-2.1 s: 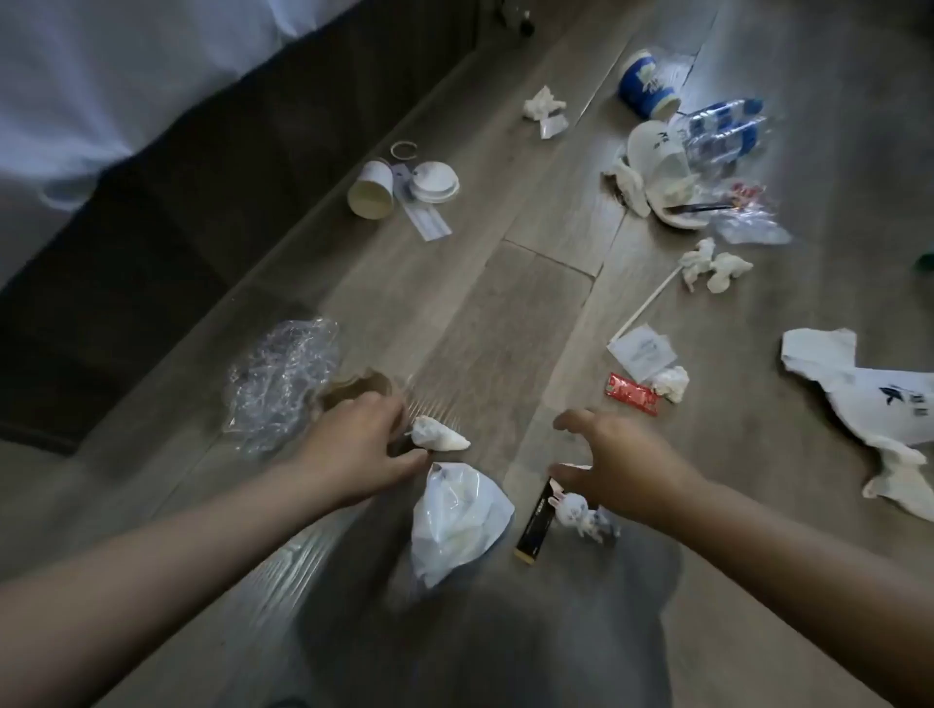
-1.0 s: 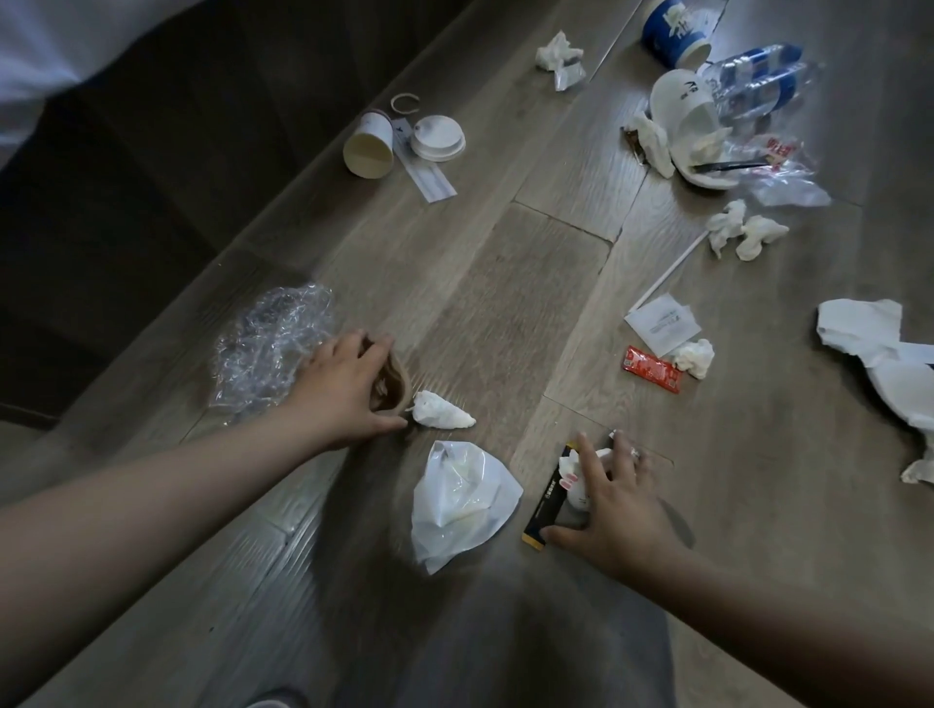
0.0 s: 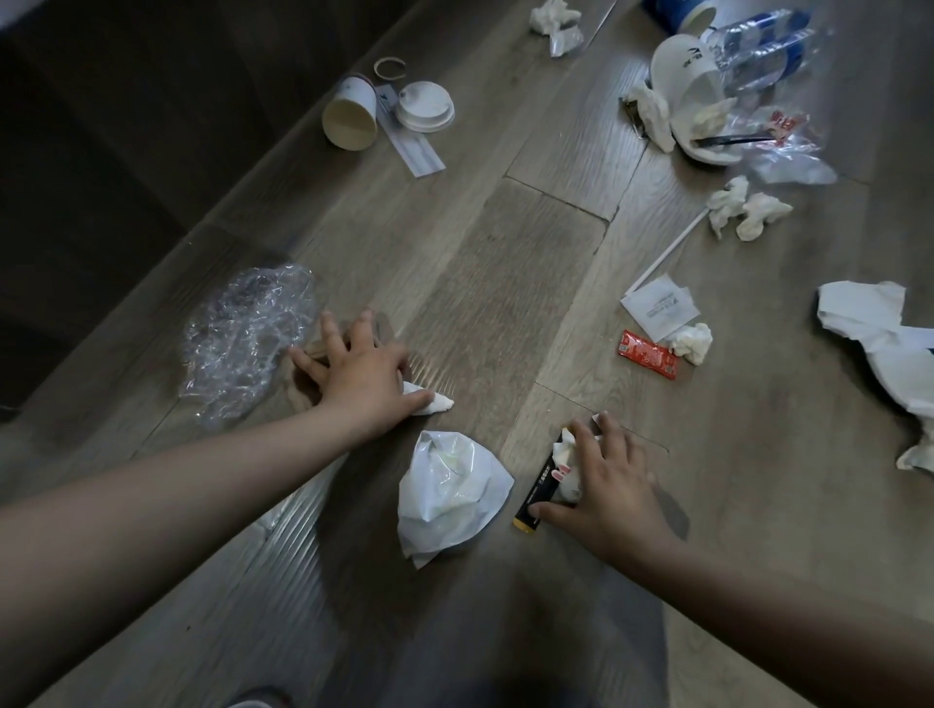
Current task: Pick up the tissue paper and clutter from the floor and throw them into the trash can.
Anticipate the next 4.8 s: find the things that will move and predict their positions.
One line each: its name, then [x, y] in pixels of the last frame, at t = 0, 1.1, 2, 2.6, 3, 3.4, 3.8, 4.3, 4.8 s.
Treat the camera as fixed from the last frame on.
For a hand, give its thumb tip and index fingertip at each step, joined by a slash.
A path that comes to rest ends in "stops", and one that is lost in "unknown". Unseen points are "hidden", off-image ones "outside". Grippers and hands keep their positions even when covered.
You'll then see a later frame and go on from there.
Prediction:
crumpled brown paper cup: [339, 362] hidden hidden [374, 405] [382, 415] [419, 363] hidden hidden hidden
small white tissue wad: [429, 400] [411, 376] [420, 367] [411, 367] [414, 366] [431, 358] [642, 203] hidden hidden
black package with crumpled tissue: [558, 470] [581, 444] [578, 445] [576, 457] [581, 470] [632, 420] outside hidden hidden
left hand: [435, 395]/[405, 384] [398, 384]/[386, 376] [408, 378]/[390, 371] [406, 377]/[387, 371] [410, 374]/[390, 367] [428, 375]/[404, 364] [590, 275]/[546, 271] unknown
right hand: [529, 503]/[571, 417] [570, 462]/[580, 440] [568, 467]/[599, 453] [563, 469]/[595, 468] [566, 500]/[581, 496] [604, 462]/[626, 476] [780, 381]/[802, 397] unknown

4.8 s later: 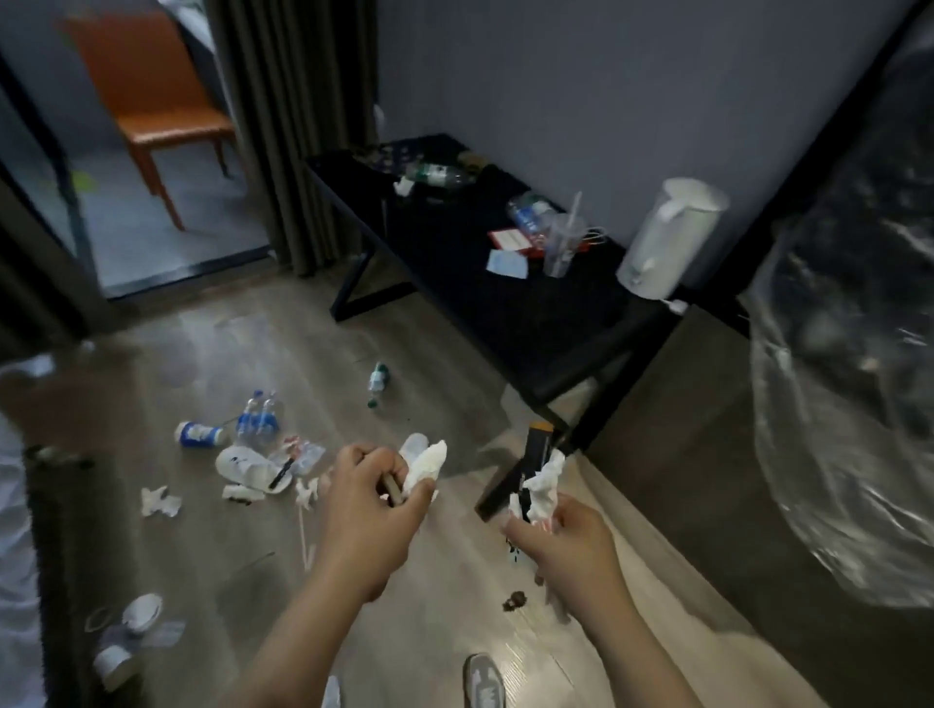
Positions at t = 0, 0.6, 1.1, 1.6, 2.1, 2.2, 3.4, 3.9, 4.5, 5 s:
crumpled brown paper cup: [391, 488] outside hidden hidden hidden hidden hidden hidden hidden outside
small white tissue wad: [425, 466] outside hidden hidden hidden hidden outside outside outside outside
black package with crumpled tissue: [539, 479] outside hidden hidden hidden hidden hidden outside outside outside
left hand: [429, 477]/[407, 490] outside unknown
right hand: [508, 524]/[520, 536] outside unknown

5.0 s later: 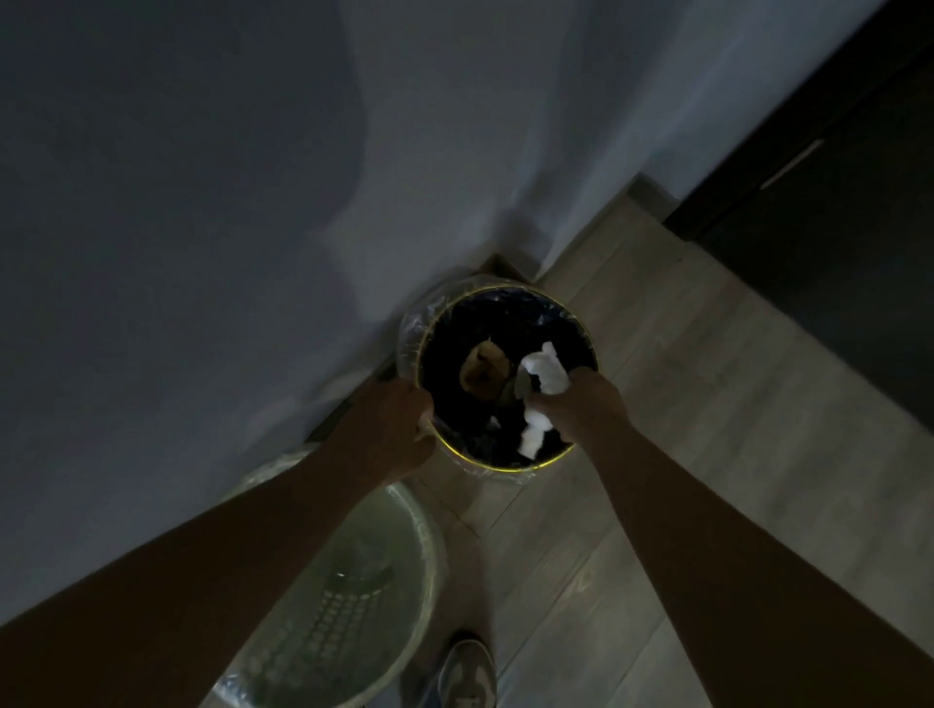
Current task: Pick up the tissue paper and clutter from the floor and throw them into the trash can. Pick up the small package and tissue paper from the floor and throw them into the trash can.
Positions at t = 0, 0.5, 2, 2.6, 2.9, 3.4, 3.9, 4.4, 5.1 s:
black package with crumpled tissue: [543, 369] [485, 393] hidden hidden hidden hidden hidden hidden hidden
left hand: [430, 437]/[426, 415] [383, 454]/[395, 408] unknown
right hand: [528, 393]/[547, 390] [541, 445]/[549, 401] unknown

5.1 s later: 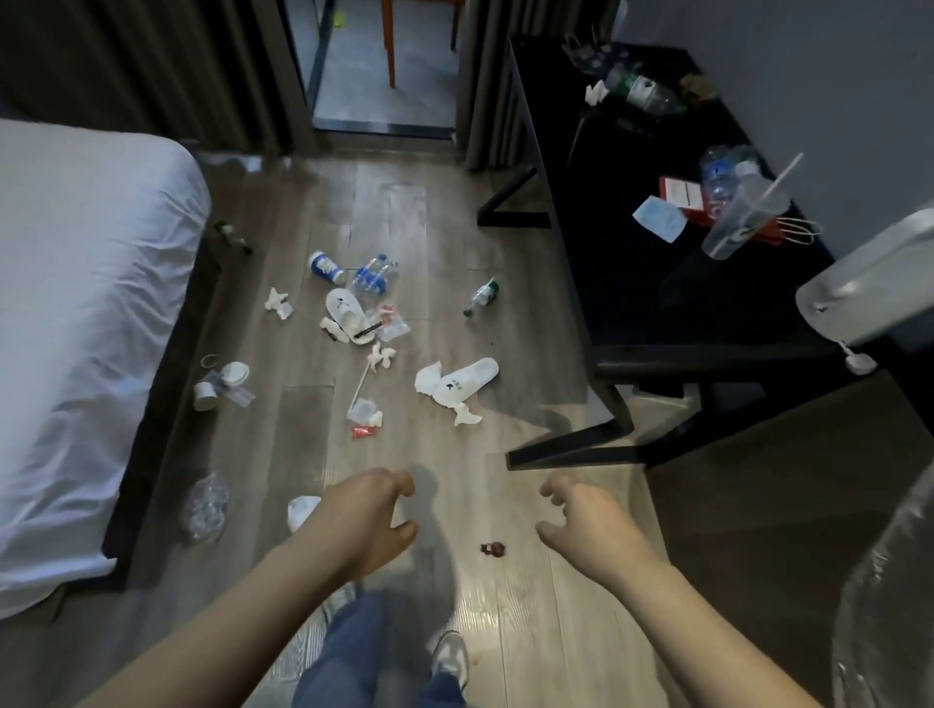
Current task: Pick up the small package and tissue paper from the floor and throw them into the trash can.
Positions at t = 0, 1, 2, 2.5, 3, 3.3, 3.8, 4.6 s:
small brown bear figure: [493, 549] [493, 549] [453, 479] [391, 450] [375, 432] stops
white paper bag: [302, 512] [302, 512] [302, 512] [302, 512] [302, 512] [317, 511] [318, 510] [321, 491]
left hand: [422, 511]/[419, 476] [422, 484]/[422, 476] [397, 474]/[398, 466] [329, 482]/[327, 476] [324, 501]/[312, 488] [328, 506]/[312, 482] [328, 505]/[314, 481] [331, 483]/[318, 463]
right hand: [536, 519]/[539, 480] [493, 528]/[495, 517] [453, 486]/[455, 477] [393, 455]/[391, 447] [372, 439]/[373, 414] [374, 447]/[370, 409] [355, 438]/[354, 407] [370, 425]/[376, 424]

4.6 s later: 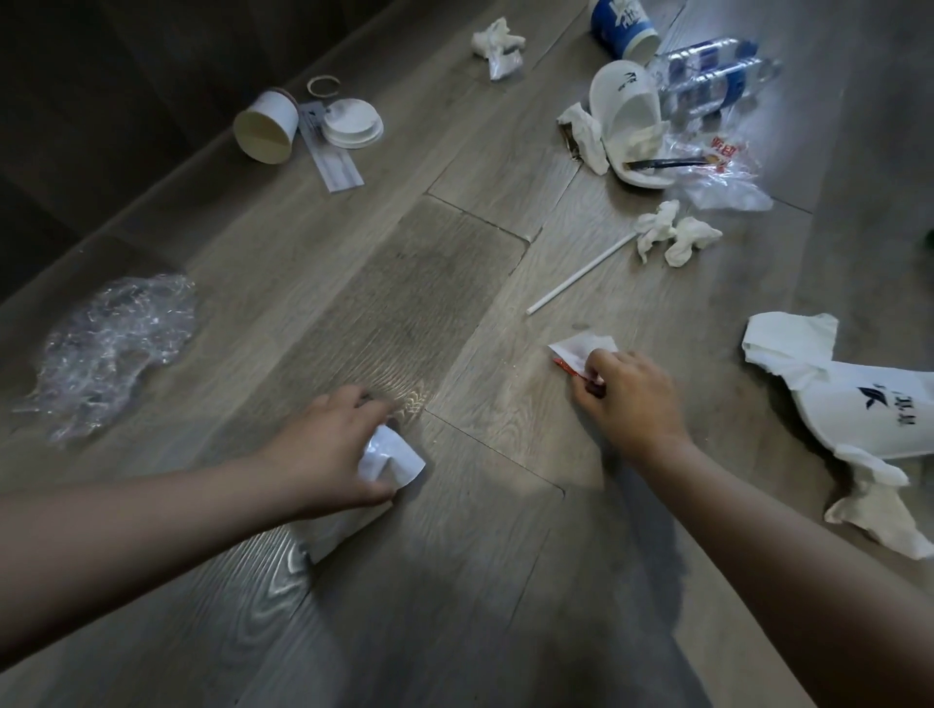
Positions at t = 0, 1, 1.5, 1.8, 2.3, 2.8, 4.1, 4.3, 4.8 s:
small brown bear figure: [594, 387] hidden hidden [699, 513] stops
white paper bag: [372, 479] [538, 357] [540, 357] [532, 373] [535, 357] [541, 356] [537, 368] stops
red wrapper with white packet and tissue: [579, 359] [629, 375] [636, 399] [636, 401] [635, 400] [650, 403] [681, 398] [680, 369] [640, 363]
white straw: [581, 273] [581, 273] [597, 276] [593, 287] [551, 259] [551, 252] [576, 283] stops
left hand: [405, 480]/[403, 398] [567, 345]/[564, 307] [551, 329]/[545, 312] [537, 339]/[536, 333] [552, 320]/[537, 306] [548, 323]/[541, 302] [542, 336]/[542, 332] [540, 334]/[538, 324] [542, 337]/[534, 321]
right hand: [581, 378]/[599, 383] [620, 379]/[648, 333] [655, 401]/[674, 377] [676, 433]/[700, 404] [636, 394]/[666, 339] [632, 403]/[661, 364] [669, 397]/[686, 411] [668, 356]/[674, 367] [634, 353]/[661, 380]

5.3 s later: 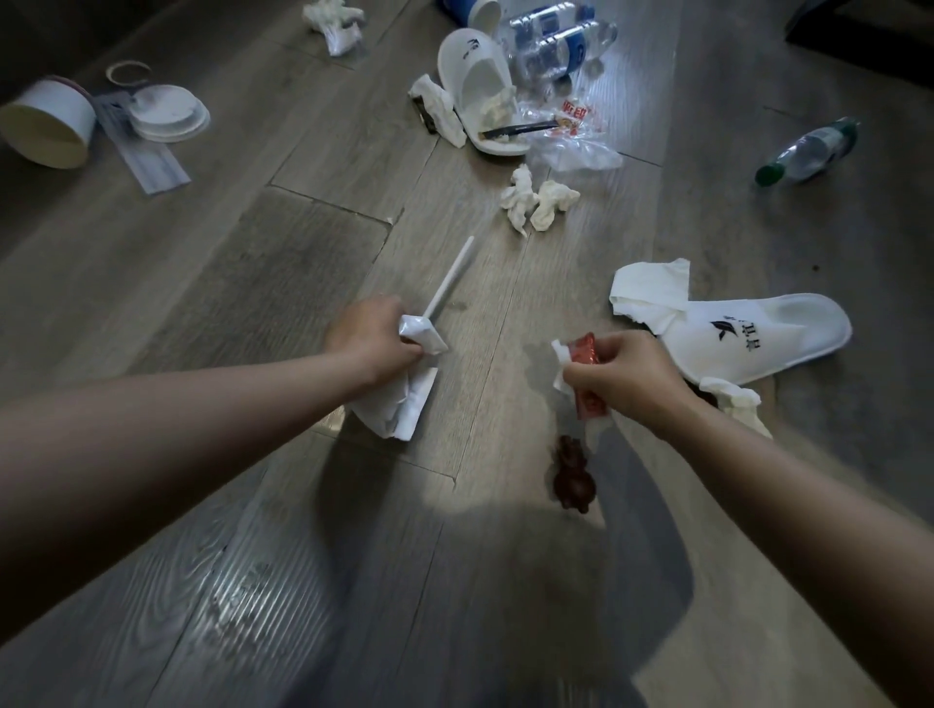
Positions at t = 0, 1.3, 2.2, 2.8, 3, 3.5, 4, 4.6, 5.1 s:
small brown bear figure: [572, 477] [646, 472] hidden hidden hidden hidden hidden hidden hidden
white paper bag: [406, 382] [432, 466] hidden hidden hidden hidden hidden hidden hidden
red wrapper with white packet and tissue: [582, 372] [663, 465] hidden hidden hidden hidden hidden hidden hidden
white straw: [450, 276] [485, 306] hidden hidden hidden hidden hidden hidden hidden
left hand: [414, 341]/[397, 340] [460, 407]/[446, 409] unknown
right hand: [564, 371]/[580, 378] [641, 442]/[649, 448] unknown

